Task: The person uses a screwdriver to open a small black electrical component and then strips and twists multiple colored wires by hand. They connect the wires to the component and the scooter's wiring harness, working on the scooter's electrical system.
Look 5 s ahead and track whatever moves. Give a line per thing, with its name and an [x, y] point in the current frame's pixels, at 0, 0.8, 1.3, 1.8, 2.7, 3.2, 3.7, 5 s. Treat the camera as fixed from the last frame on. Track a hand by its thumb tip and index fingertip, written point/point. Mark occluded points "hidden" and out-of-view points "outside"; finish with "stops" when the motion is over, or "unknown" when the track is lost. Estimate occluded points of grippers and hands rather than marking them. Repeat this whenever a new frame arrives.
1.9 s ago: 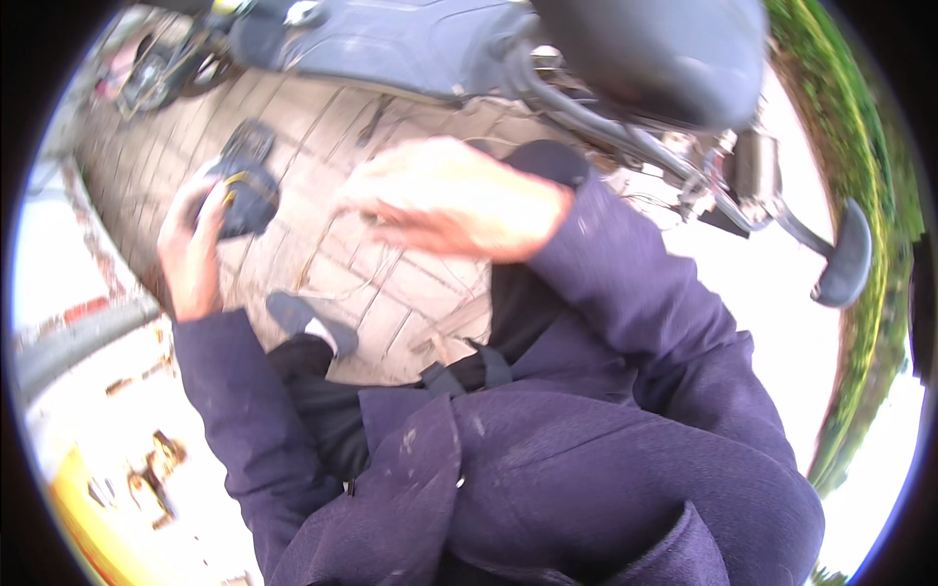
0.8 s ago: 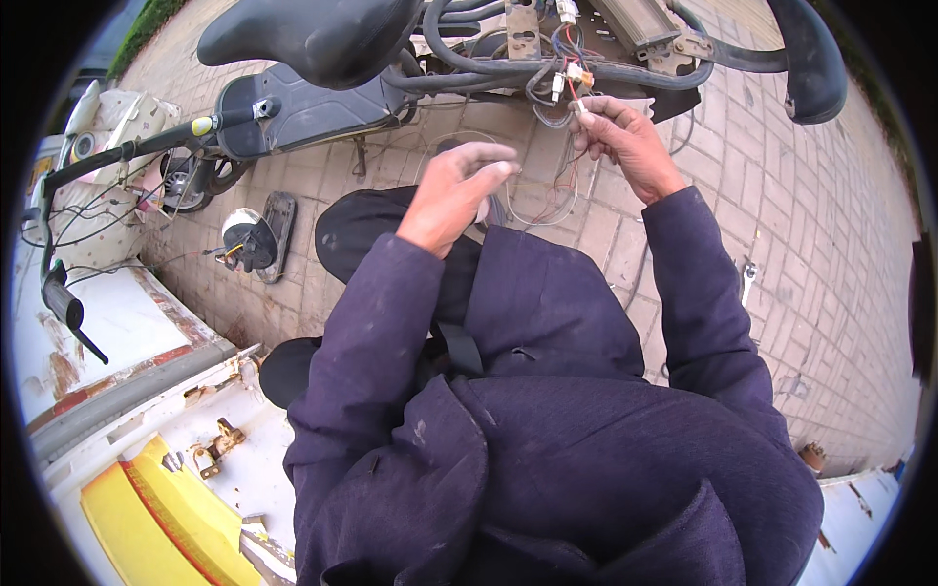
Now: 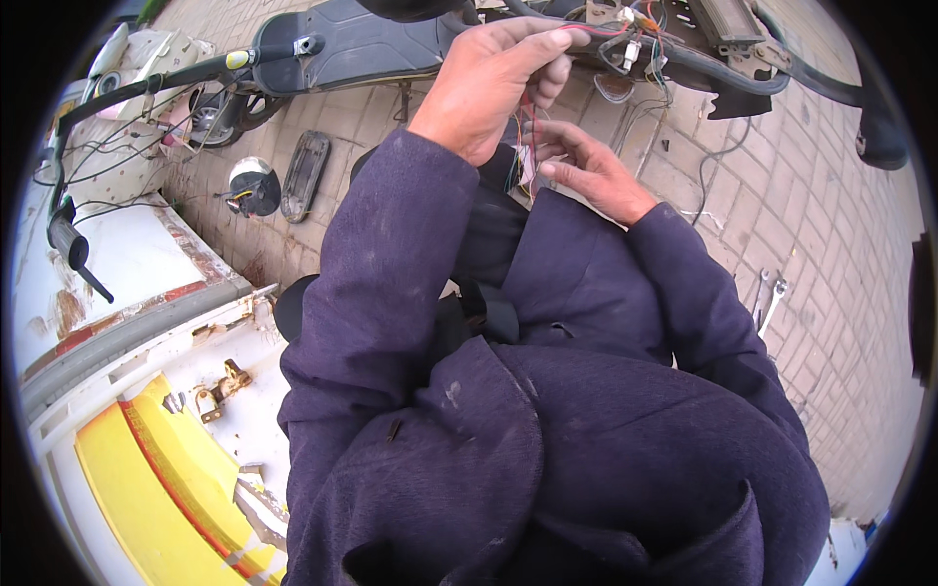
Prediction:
bundle of long colored wires: [533, 103] [547, 71] [545, 105] [542, 112] [525, 140] [533, 136] [499, 139] [569, 155]
left hand: [561, 36]/[580, 44] [505, 77]/[521, 97] [444, 40]/[466, 55] [478, 69]/[475, 49] outside [387, 28]/[387, 20] [358, 85]/[354, 78] [517, 120]/[511, 119]
right hand: [542, 162]/[529, 129] [615, 31]/[570, 19] [535, 194]/[523, 165] [554, 208]/[556, 205] [691, 228]/[691, 232] [658, 259]/[657, 244] [667, 162]/[669, 152] [633, 119]/[625, 112]

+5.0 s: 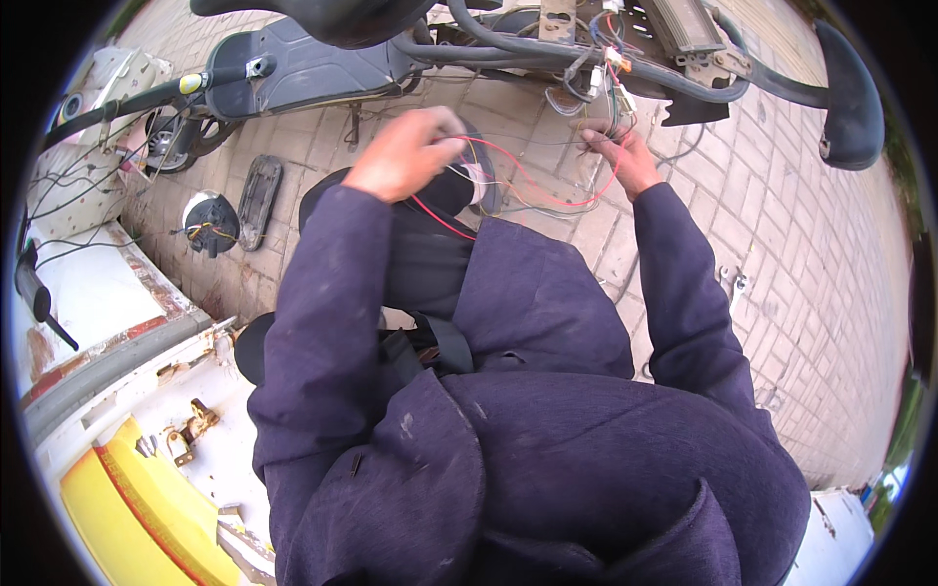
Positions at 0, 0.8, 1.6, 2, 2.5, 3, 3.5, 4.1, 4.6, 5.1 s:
bundle of long colored wires: [520, 173] [547, 160] [532, 160] [516, 164] [474, 167] [443, 163] [423, 156] [430, 164] [409, 105] [549, 45]
left hand: [466, 143]/[461, 142] [524, 154]/[524, 156] [479, 115]/[476, 112] [408, 105]/[405, 101] [321, 100]/[319, 97] [280, 67]/[282, 85] [191, 75]/[201, 82] [191, 96]/[211, 108] [296, 10]/[309, 19] [510, 126]/[397, 16]
right hand: [586, 133]/[577, 126] [574, 139]/[556, 127] [661, 180]/[657, 176] [742, 205]/[738, 205] [725, 215]/[711, 215] [746, 231]/[737, 232] [757, 229]/[745, 237] [689, 238]/[685, 245] [560, 217]/[560, 182] [496, 17]/[481, 91]

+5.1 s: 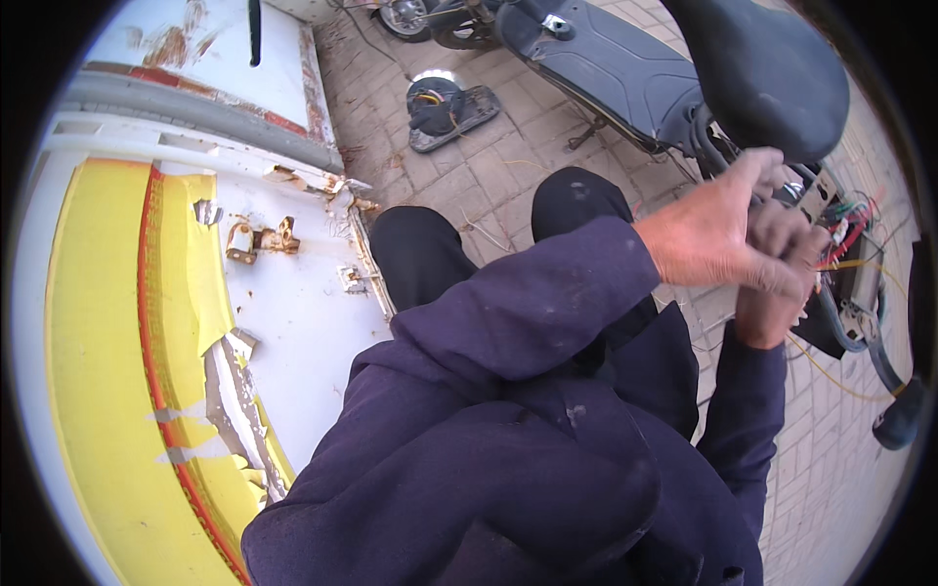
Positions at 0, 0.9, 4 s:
bundle of long colored wires: [828, 267] [696, 199] [603, 177]
left hand: [793, 291]/[770, 154] [706, 141]/[696, 180] unknown
right hand: [821, 228]/[773, 244] [835, 228]/[872, 185] [687, 293]/[687, 260]

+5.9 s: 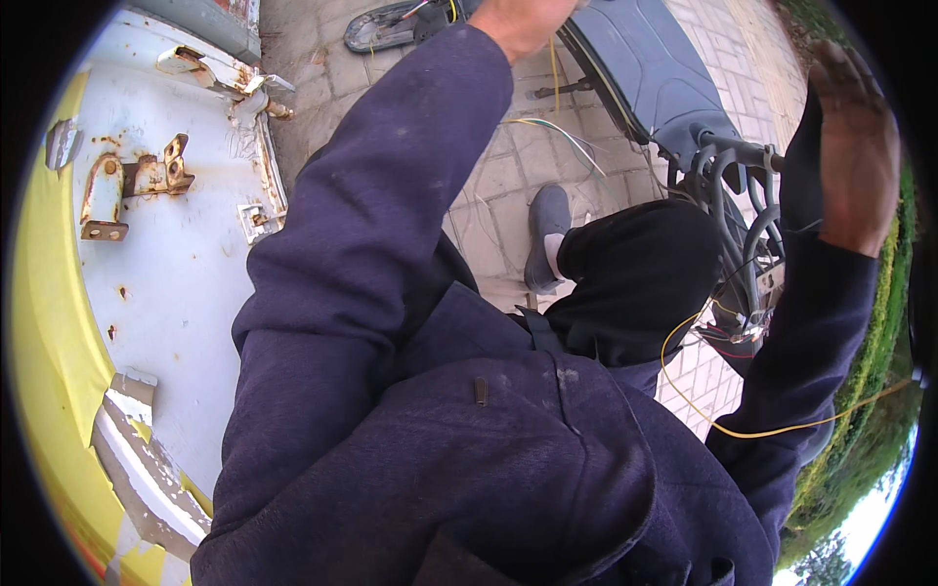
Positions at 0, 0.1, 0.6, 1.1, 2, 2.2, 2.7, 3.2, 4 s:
bundle of long colored wires: [554, 103] [547, 105] [537, 89] [610, 35] [671, 110] [682, 147] [644, 182] [632, 154] [613, 110]

